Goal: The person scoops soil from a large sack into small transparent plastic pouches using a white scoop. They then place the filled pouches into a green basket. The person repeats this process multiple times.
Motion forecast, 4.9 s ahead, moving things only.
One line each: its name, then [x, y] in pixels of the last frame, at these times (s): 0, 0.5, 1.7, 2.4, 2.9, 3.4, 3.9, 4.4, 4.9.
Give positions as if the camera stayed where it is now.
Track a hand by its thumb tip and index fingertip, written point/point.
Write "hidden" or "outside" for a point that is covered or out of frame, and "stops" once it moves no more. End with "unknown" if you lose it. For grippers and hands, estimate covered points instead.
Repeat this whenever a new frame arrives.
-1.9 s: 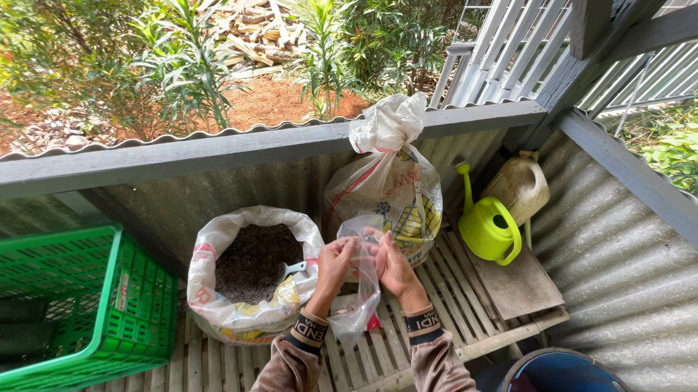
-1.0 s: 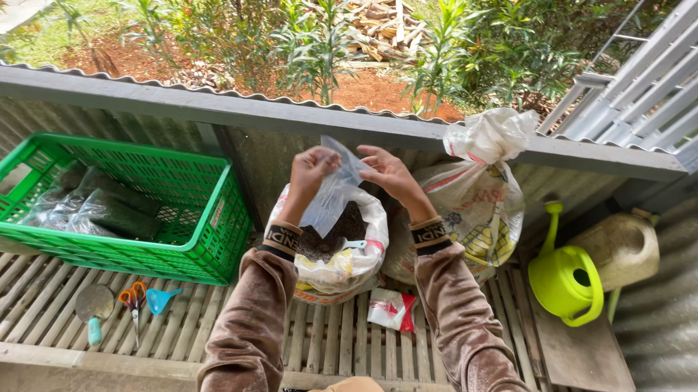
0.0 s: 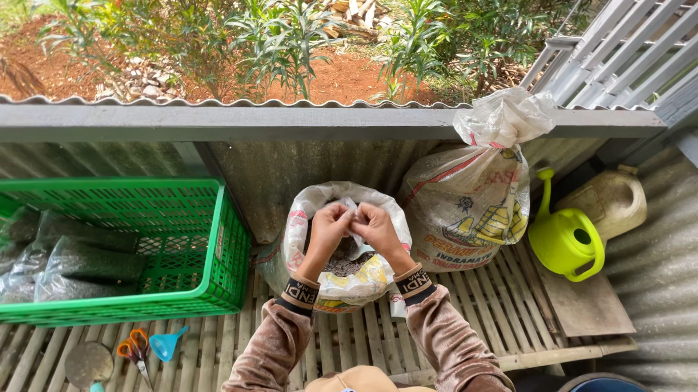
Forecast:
small transparent plastic pouch: [349, 218] [347, 222] [347, 231] [342, 225] [333, 214] [335, 221] [326, 221] [324, 217] [322, 211]
white plastic scoop: [361, 249] [361, 249] [361, 249] [361, 249] [357, 248] [355, 238] [354, 228] [348, 241] [339, 248]
left hand: [352, 210]/[352, 215] [340, 248]/[335, 246] [339, 237]/[345, 231] [333, 224]/[335, 213] [320, 217]/[322, 202] [323, 221]/[326, 212] [314, 223]/[319, 210] [310, 222]/[315, 206] [314, 215]/[311, 200]
right hand: [349, 221]/[362, 225] [357, 229]/[355, 233] [351, 223]/[348, 218] [357, 234]/[354, 233] [371, 251]/[374, 253] [387, 229]/[388, 231] [368, 234]/[370, 236] [359, 241]/[360, 242] [351, 245]/[347, 244]

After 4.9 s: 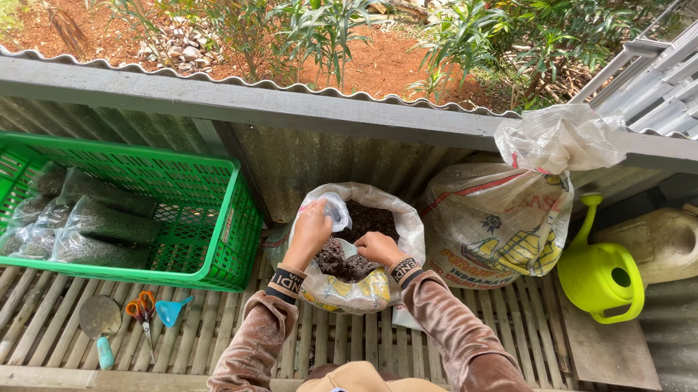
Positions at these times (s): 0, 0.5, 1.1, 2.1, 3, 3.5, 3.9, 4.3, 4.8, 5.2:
small transparent plastic pouch: [334, 212] [353, 227] hidden [350, 229] [333, 221] [338, 222] [362, 241] [352, 232] [338, 220] [334, 213]
white plastic scoop: [347, 249] [389, 243] [375, 233] [383, 213] [359, 252] [381, 233] [379, 232] [370, 234] [360, 236] [354, 237]
left hand: [324, 216]/[324, 198] [344, 227]/[349, 217] [368, 248]/[372, 234] [347, 232]/[348, 217] [322, 227]/[324, 205] [331, 226]/[332, 206] [363, 241]/[371, 225] [367, 241]/[368, 230] [333, 225]/[329, 201] [325, 221]/[318, 195]
right hand: [360, 250]/[356, 247] [414, 248]/[408, 242] [387, 227]/[390, 229] [404, 219]/[403, 222] [374, 253]/[372, 252] [402, 237]/[397, 234] [395, 228]/[395, 228] [373, 231]/[377, 232] [381, 220]/[382, 223] [364, 239]/[366, 240]

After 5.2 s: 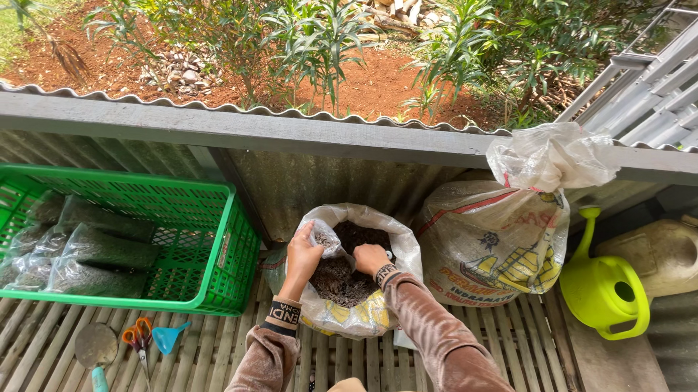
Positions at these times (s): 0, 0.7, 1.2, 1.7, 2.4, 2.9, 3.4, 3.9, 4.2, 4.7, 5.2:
small transparent plastic pouch: [326, 238] [330, 240] [354, 268] [364, 266] [333, 239] [328, 236] [331, 238] [331, 245] [344, 255] [364, 263] [352, 254]
white plastic scoop: [349, 260] [360, 280] [381, 259] [366, 251] [355, 260] [349, 266] [353, 279] [367, 278] [379, 255] [365, 250] [380, 231]
left hand: [317, 247]/[310, 221] [322, 243]/[317, 216] [350, 264]/[355, 240] [364, 268]/[369, 245] [326, 249]/[323, 218] [321, 243]/[314, 216] [325, 243]/[318, 216] [322, 245]/[323, 218] [339, 256]/[346, 231] [366, 264]/[367, 238] [345, 257]/[343, 230]
right hand: [360, 262]/[362, 262] [378, 277]/[369, 272] [401, 260]/[393, 257] [380, 248]/[383, 250] [373, 241]/[373, 243] [359, 269]/[359, 268] [368, 279]/[358, 271] [387, 276]/[376, 272] [400, 258]/[388, 251] [380, 248]/[382, 248] [397, 234]/[397, 236]

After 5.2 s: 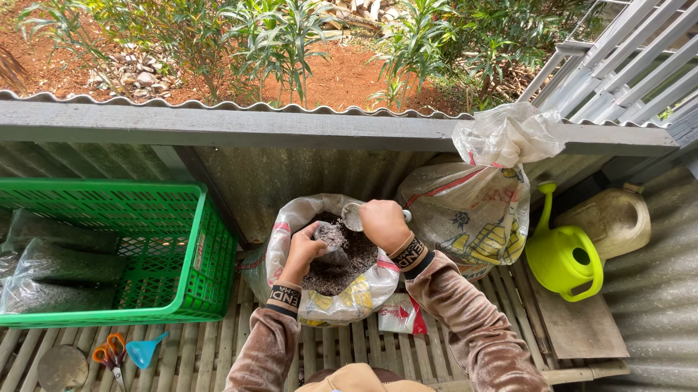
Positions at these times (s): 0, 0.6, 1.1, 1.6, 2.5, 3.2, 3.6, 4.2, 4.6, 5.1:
small transparent plastic pouch: [330, 243] [314, 235] [308, 234] [330, 255] [338, 245] [327, 252] [335, 250] [334, 246] [327, 242] [314, 235]
white plastic scoop: [356, 217] [345, 273] [337, 268] [353, 242] [346, 226] hidden hidden [352, 261] stops
left hand: [324, 246]/[319, 221] [310, 241]/[303, 215] [304, 240]/[296, 214] [326, 253]/[330, 227] [334, 251]/[336, 226] [319, 256]/[321, 231] [325, 255]/[327, 231] [323, 252]/[332, 229] [318, 245]/[325, 231] [303, 239]/[309, 215]
right hand: [372, 219]/[372, 220] [362, 267]/[362, 265] [350, 265]/[344, 260] [373, 243]/[363, 240] [359, 232]/[359, 232] [341, 248]/[339, 254] [350, 241]/[353, 242] [342, 238]/[342, 241] [341, 233]/[342, 231] [362, 260]/[364, 261]

